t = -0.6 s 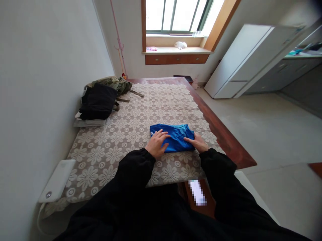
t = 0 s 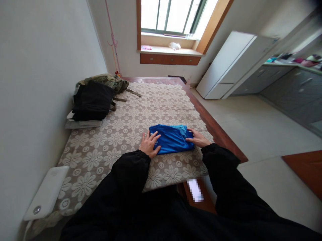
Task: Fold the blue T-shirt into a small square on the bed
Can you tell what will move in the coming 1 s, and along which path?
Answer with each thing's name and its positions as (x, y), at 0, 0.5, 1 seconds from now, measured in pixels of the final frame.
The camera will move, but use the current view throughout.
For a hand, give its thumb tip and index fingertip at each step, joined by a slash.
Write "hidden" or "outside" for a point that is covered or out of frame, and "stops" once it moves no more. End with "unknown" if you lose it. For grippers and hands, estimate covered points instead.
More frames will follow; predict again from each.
blue T-shirt: (172, 139) (171, 138) (182, 120)
right hand: (186, 139)/(185, 130) (186, 139)/(180, 132) (193, 118)/(191, 114)

